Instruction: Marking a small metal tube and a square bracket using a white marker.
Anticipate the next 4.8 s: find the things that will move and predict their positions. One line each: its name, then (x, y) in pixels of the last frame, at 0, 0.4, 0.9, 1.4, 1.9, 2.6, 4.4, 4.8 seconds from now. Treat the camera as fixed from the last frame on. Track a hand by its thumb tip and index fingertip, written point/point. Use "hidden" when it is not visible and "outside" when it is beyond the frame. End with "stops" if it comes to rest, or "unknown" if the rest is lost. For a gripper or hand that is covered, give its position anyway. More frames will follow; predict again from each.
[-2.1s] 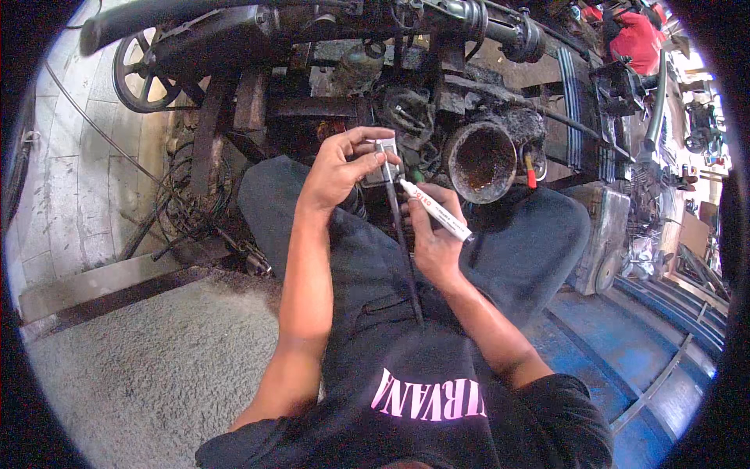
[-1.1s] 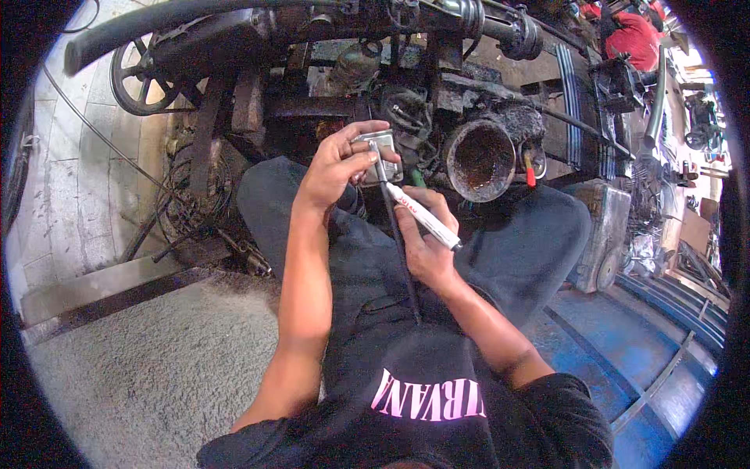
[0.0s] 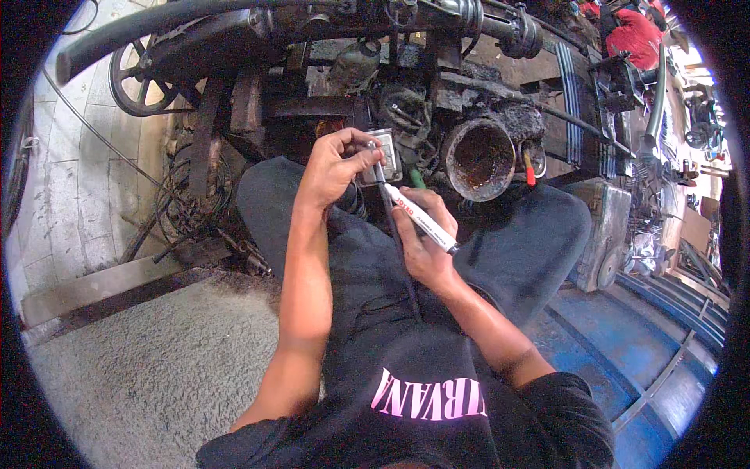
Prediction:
white marker: (421, 218) (429, 212) (417, 219) (418, 221) (441, 233) (439, 254) (414, 226) (414, 211)
thin dark metal rod: (396, 236) (398, 235) (395, 234) (393, 235) (408, 227) (380, 260) (398, 223) (397, 222)
left hand: (379, 153)/(377, 147) (379, 151)/(380, 144) (378, 152)/(382, 144) (374, 152)/(382, 144) (365, 133)/(372, 124) (384, 178)/(401, 189) (372, 98)/(366, 96) (369, 134)/(363, 127)
right hand: (395, 209)/(403, 193) (401, 204)/(407, 191) (394, 209)/(401, 193) (394, 212)/(401, 195) (410, 226)/(417, 196) (407, 249)/(403, 229) (395, 231)/(403, 201) (395, 209)/(402, 184)

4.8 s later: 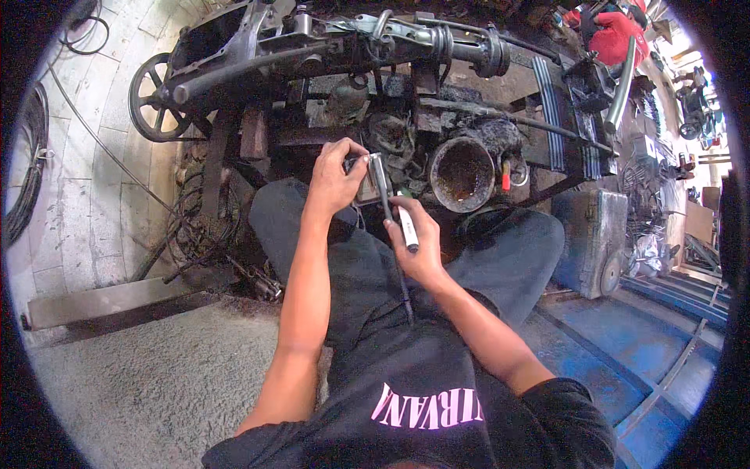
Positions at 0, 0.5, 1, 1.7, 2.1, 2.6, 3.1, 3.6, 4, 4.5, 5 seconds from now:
white marker: (408, 226) (408, 226) (408, 225) (407, 226) (409, 225) (427, 201) stops
right hand: (390, 225)/(395, 202) (387, 225)/(392, 205) (386, 225)/(393, 202) (384, 227)/(392, 203) (388, 223)/(394, 197) (410, 191)/(406, 179) (403, 195)/(404, 192) (397, 196)/(399, 190) (401, 194)/(402, 190) stops

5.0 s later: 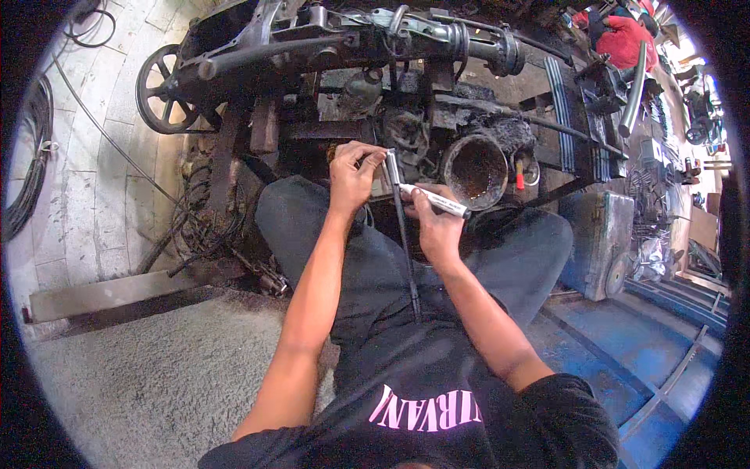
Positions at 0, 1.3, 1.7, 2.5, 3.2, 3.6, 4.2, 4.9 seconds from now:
left hand: (383, 154)/(382, 152) (386, 155)/(390, 150) (388, 157)/(392, 153) (392, 158)/(394, 152) (396, 159)/(393, 151) stops
right hand: (415, 190)/(415, 189) (406, 209)/(417, 188) (413, 201)/(415, 187) (413, 199)/(413, 188) (422, 195)/(421, 188) (418, 198)/(418, 189) (425, 192)/(422, 186) (427, 192)/(423, 185)

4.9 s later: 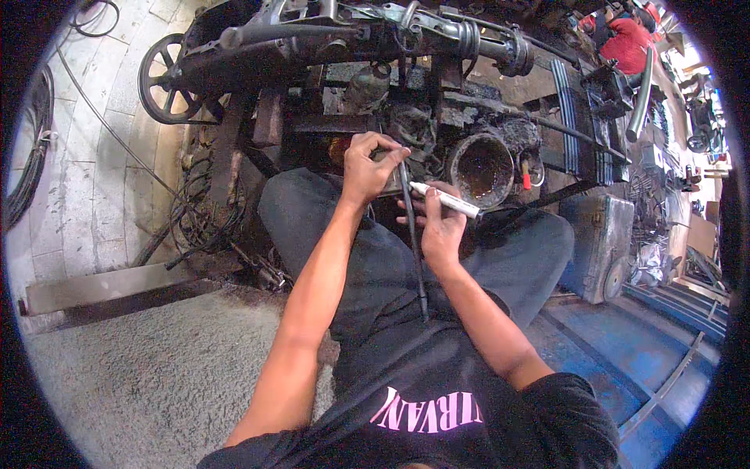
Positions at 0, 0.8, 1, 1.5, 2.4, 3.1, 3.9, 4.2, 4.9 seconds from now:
white marker: (445, 199) (445, 204) (444, 204) (441, 204) (438, 206) (463, 205) (501, 214) (584, 223) (587, 279)
thin dark metal rod: (415, 239) (414, 239) (414, 240) (413, 240) (415, 241) (427, 236) (461, 235) (561, 213) (581, 218)
left hand: (404, 152)/(397, 149) (410, 152)/(394, 151) (406, 152)/(393, 151) (406, 152)/(392, 152) (412, 155)/(394, 153) (382, 125)/(381, 140) (406, 121)/(407, 117) (517, 259)/(520, 235) (586, 220)/(582, 221)
right hand: (431, 189)/(427, 182) (430, 193)/(428, 185) (427, 192)/(424, 186) (424, 193)/(422, 186) (422, 195)/(422, 186) (454, 195)/(445, 188) (499, 202)/(486, 192) (580, 207)/(571, 190) (583, 265)/(593, 258)

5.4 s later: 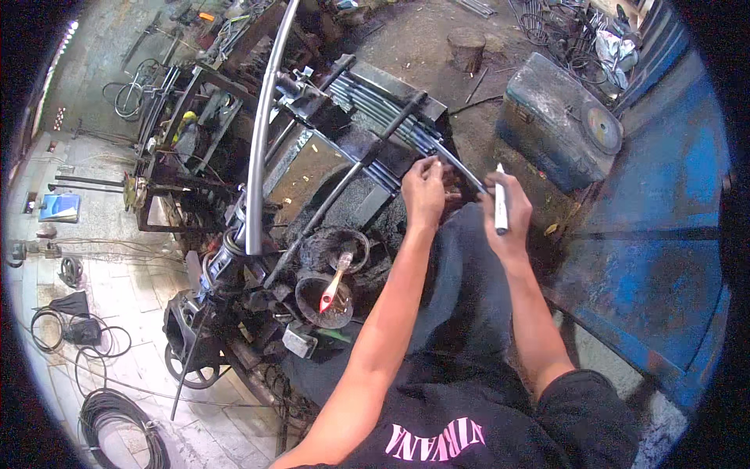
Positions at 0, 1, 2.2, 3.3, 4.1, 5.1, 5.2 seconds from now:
white marker: (500, 202) (467, 160) (389, 197) (504, 272) (400, 366) (301, 320) (303, 319)
thin dark metal rod: (457, 165) (415, 123) hidden hidden hidden hidden hidden
thin dark metal rod: hidden hidden hidden (429, 214) (313, 355) (345, 357) (347, 359)
left hand: (440, 162)/(443, 160) (415, 174)/(418, 166) (396, 223)/(401, 220) (437, 215)/(437, 205) (303, 348)/(310, 339) (336, 346)/(339, 341) (331, 350)/(334, 347)
right hand: (488, 194)/(492, 177) (452, 145)/(457, 137) (392, 189)/(383, 177) (482, 265)/(487, 253) (387, 379)/(374, 363) (294, 306)/(281, 299) (297, 306)/(285, 300)

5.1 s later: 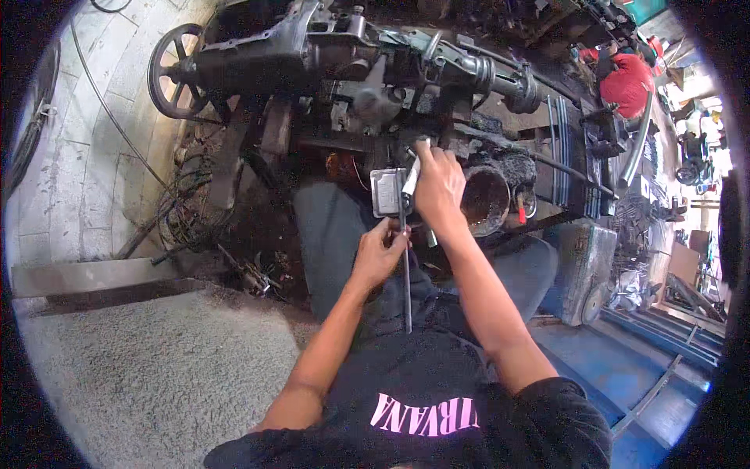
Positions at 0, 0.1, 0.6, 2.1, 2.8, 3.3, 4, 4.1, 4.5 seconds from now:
white marker: (411, 179) (409, 180) (432, 205) (414, 211) (427, 206) (445, 226) (437, 228) (435, 230) (427, 233)
left hand: (405, 233)/(403, 230) (398, 232)/(395, 230) (378, 160)/(381, 142) (387, 176)/(391, 162) (399, 176)/(400, 167) stops
right hand: (426, 165)/(420, 144) (422, 166)/(417, 149) (419, 189)/(427, 177) (409, 193)/(415, 177) (415, 191)/(414, 174) (426, 212)/(424, 200) (416, 216)/(418, 206) (413, 218)/(416, 208) (405, 221)/(409, 211)

